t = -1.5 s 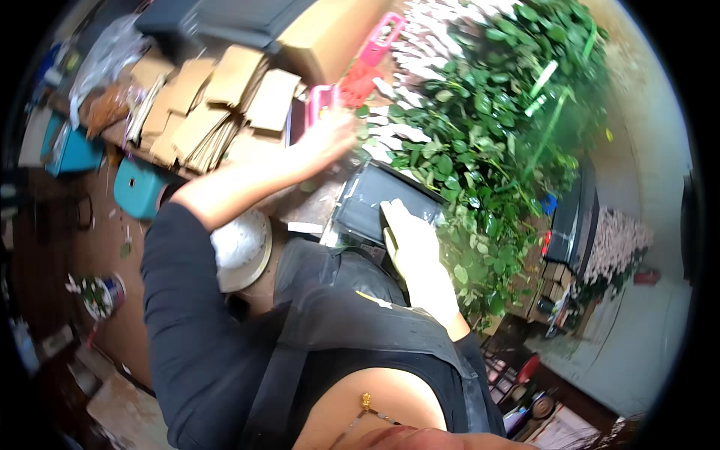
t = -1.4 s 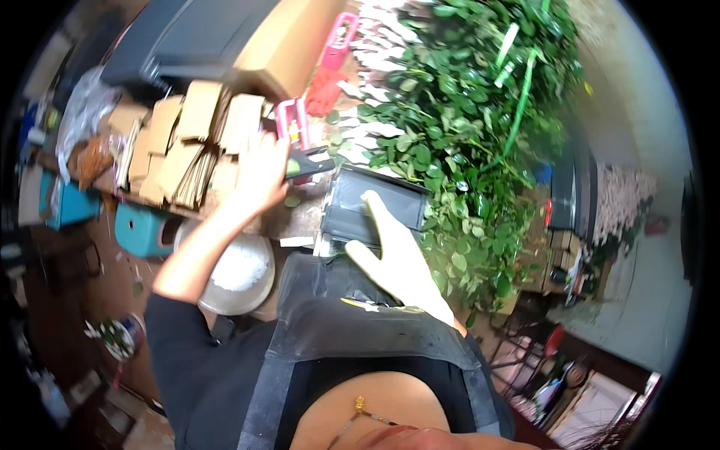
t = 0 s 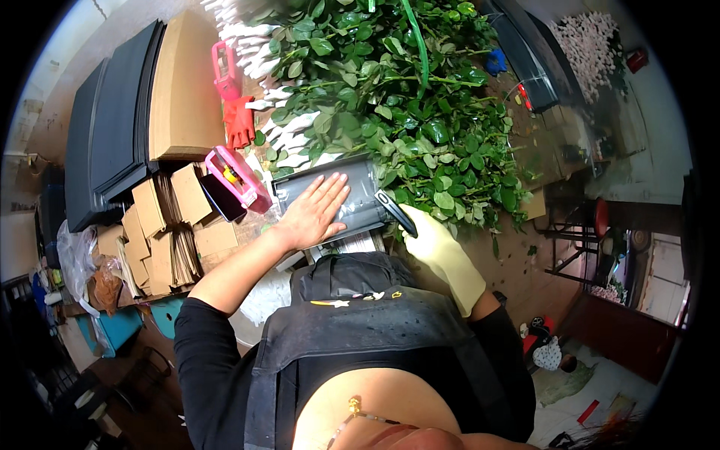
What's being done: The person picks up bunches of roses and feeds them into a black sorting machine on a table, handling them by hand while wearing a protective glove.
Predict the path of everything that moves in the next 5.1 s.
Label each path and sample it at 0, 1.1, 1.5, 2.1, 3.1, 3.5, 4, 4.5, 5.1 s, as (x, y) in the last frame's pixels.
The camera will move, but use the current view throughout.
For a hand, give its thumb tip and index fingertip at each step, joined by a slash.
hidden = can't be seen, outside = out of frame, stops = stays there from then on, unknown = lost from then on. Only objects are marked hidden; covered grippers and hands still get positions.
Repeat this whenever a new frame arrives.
rose bouquet in black wrapping: (354, 200) (351, 194) (339, 196) (339, 196) (338, 191) (348, 197) stops
black stapler: (395, 213) (271, 233) (262, 235) stops
left hand: (344, 225)/(345, 187) (282, 246)/(267, 216) (251, 192)/(250, 194) (270, 207)/(270, 217) (252, 190)/(258, 196) (268, 235)/(280, 229) (261, 209)/(259, 220) (370, 147)/(380, 121) (294, 199)/(291, 184)
right hand: (408, 233)/(403, 206) (388, 194)/(380, 174) (355, 225)/(348, 200) (376, 225)/(368, 199) (311, 222)/(306, 227) (282, 238)/(283, 245) (292, 255)/(297, 258) (404, 218)/(395, 228) (385, 234)/(385, 243)

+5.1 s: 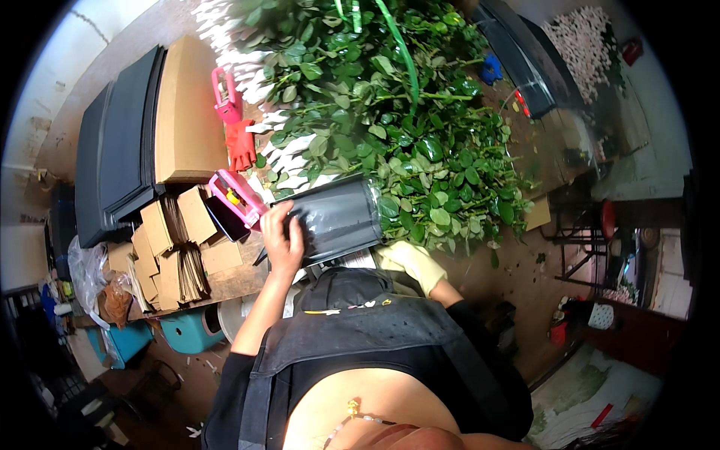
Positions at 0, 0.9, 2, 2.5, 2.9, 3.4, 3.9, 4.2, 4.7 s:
rose bouquet in black wrapping: (347, 216) (384, 197) (471, 407) (410, 432) (383, 431) (424, 388) (430, 367) stops
left hand: (293, 221)/(289, 207) (278, 211)/(315, 202) (444, 412)/(462, 385) (408, 415)/(419, 394) (382, 404)/(388, 390) (324, 326)/(340, 295) (332, 333)/(340, 301) (394, 357)/(397, 344) (422, 368)/(432, 349)
right hand: (385, 252)/(386, 260) (306, 291)/(315, 269) (468, 403)/(467, 390) (395, 440)/(391, 432) (363, 441)/(358, 432) (414, 403)/(407, 399) (414, 357)/(411, 357) (430, 354)/(427, 335) (430, 322)/(411, 321)

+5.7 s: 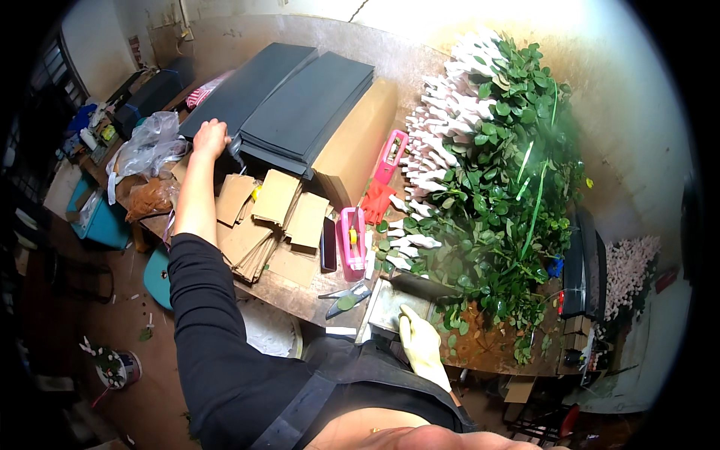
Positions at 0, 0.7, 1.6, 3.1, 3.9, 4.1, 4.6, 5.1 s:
clear plastic sheet: (233, 146) (438, 206) hidden hidden hidden hidden hidden hidden
black corrugated wrapping sheet: hidden hidden (407, 313) (412, 310) (410, 293) (413, 294) (423, 305) (423, 305)
small brown cardboard piece: hidden hidden hidden (299, 221) (303, 215) (307, 233) (409, 295) (385, 304)
left hand: (224, 134)/(220, 131) (486, 304)/(491, 292) (359, 304)/(350, 296) (391, 327)/(403, 294) (313, 239)/(290, 218) (312, 256)/(287, 229) (365, 290)/(365, 274) (375, 310)/(377, 306)
right hand: (403, 320)/(404, 309) (504, 272)/(506, 253) (432, 285)/(433, 287) (457, 318)/(455, 310) (393, 339)/(388, 315) (398, 333)/(393, 308) (419, 304)/(417, 309) (388, 310)/(388, 316)

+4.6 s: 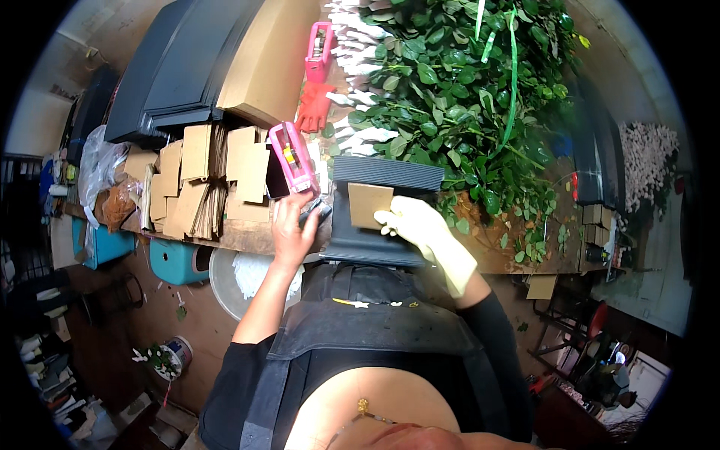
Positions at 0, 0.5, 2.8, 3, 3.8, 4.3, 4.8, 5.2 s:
small brown cardboard piece: (370, 206) (359, 216) (359, 219) (360, 217) (362, 206) stops
white-capped rose stem: hidden hidden (470, 139) (441, 213) (420, 241) hidden hidden hidden
white-capped rose stem: hidden hidden hidden hidden (458, 225) (418, 236) stops
white-capped rose stem: hidden hidden hidden hidden hidden hidden (425, 137) (439, 96)
left hand: (316, 212)/(309, 196) (348, 225)/(350, 219) (353, 239)/(359, 211) (357, 238)/(361, 205) (351, 242)/(353, 229) (353, 232)/(362, 204) (357, 230)/(350, 223) (352, 232)/(348, 224)
right hand: (383, 214)/(384, 221) (361, 223)/(367, 228) (530, 177)/(532, 174) (504, 218)/(503, 216) (499, 243)/(490, 231) (465, 243)/(455, 233) (464, 196)/(474, 166) (482, 111)/(480, 109)

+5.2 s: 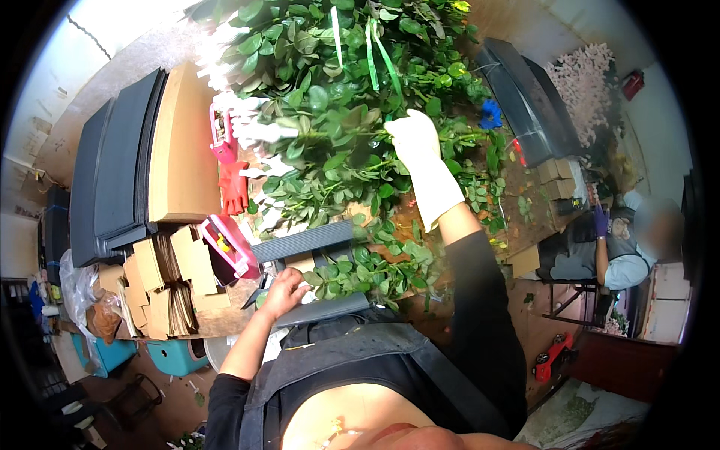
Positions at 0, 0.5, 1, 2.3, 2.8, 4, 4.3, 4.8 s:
green plastic strap: (388, 65) (381, 77) (378, 56) (527, 334) hidden hidden hidden hidden
left hand: (308, 290)/(302, 284) (311, 292)/(307, 283) (312, 284)/(309, 275) (226, 18)/outside (201, 11)/outside (267, 195)/(278, 179) (276, 202)/(282, 184) (293, 178)/(307, 159)
right hand: (389, 130)/(387, 129) (380, 136)/(384, 120) (381, 78)/(375, 87) (489, 358)/(488, 361) (451, 299)/(456, 294) (417, 320)/(421, 312) (418, 306)/(426, 298) (418, 306)/(426, 297)

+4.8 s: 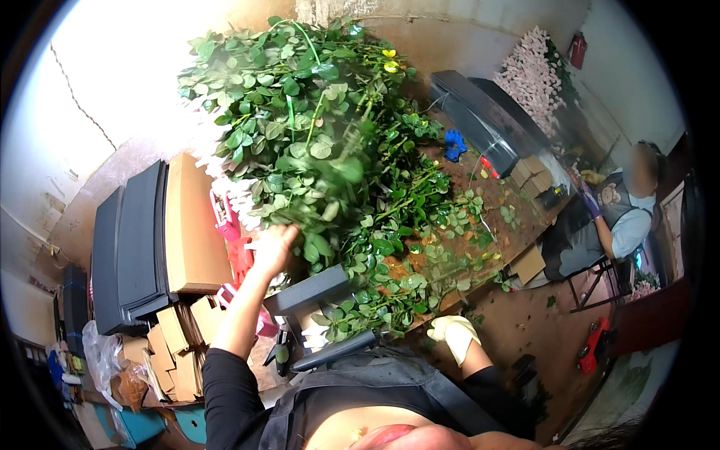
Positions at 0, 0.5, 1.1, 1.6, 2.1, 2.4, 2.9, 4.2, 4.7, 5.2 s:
white-capped rose stem: (326, 197) (343, 255) hidden hidden hidden hidden hidden hidden hidden hidden
white-capped rose stem: hidden hidden (320, 204) (353, 280) (388, 301) (381, 307) (381, 307) hidden hidden hidden
left hand: (288, 244)/(296, 226) (284, 272)/(281, 269) (324, 335)/(324, 325) (322, 342)/(319, 319) (326, 335)/(317, 316) (329, 339)/(318, 316) (324, 337)/(317, 316) (326, 326)/(315, 310) (325, 327)/(316, 311) (329, 328)/(323, 322)
right hand: (428, 334)/(435, 325) (394, 275)/(391, 268) (368, 185)/(360, 176) (419, 269)/(407, 264) (422, 308)/(423, 306) (417, 312)/(412, 289) (438, 295)/(416, 272) (401, 275)/(408, 275) (414, 274)/(399, 273) (368, 241)/(369, 231)

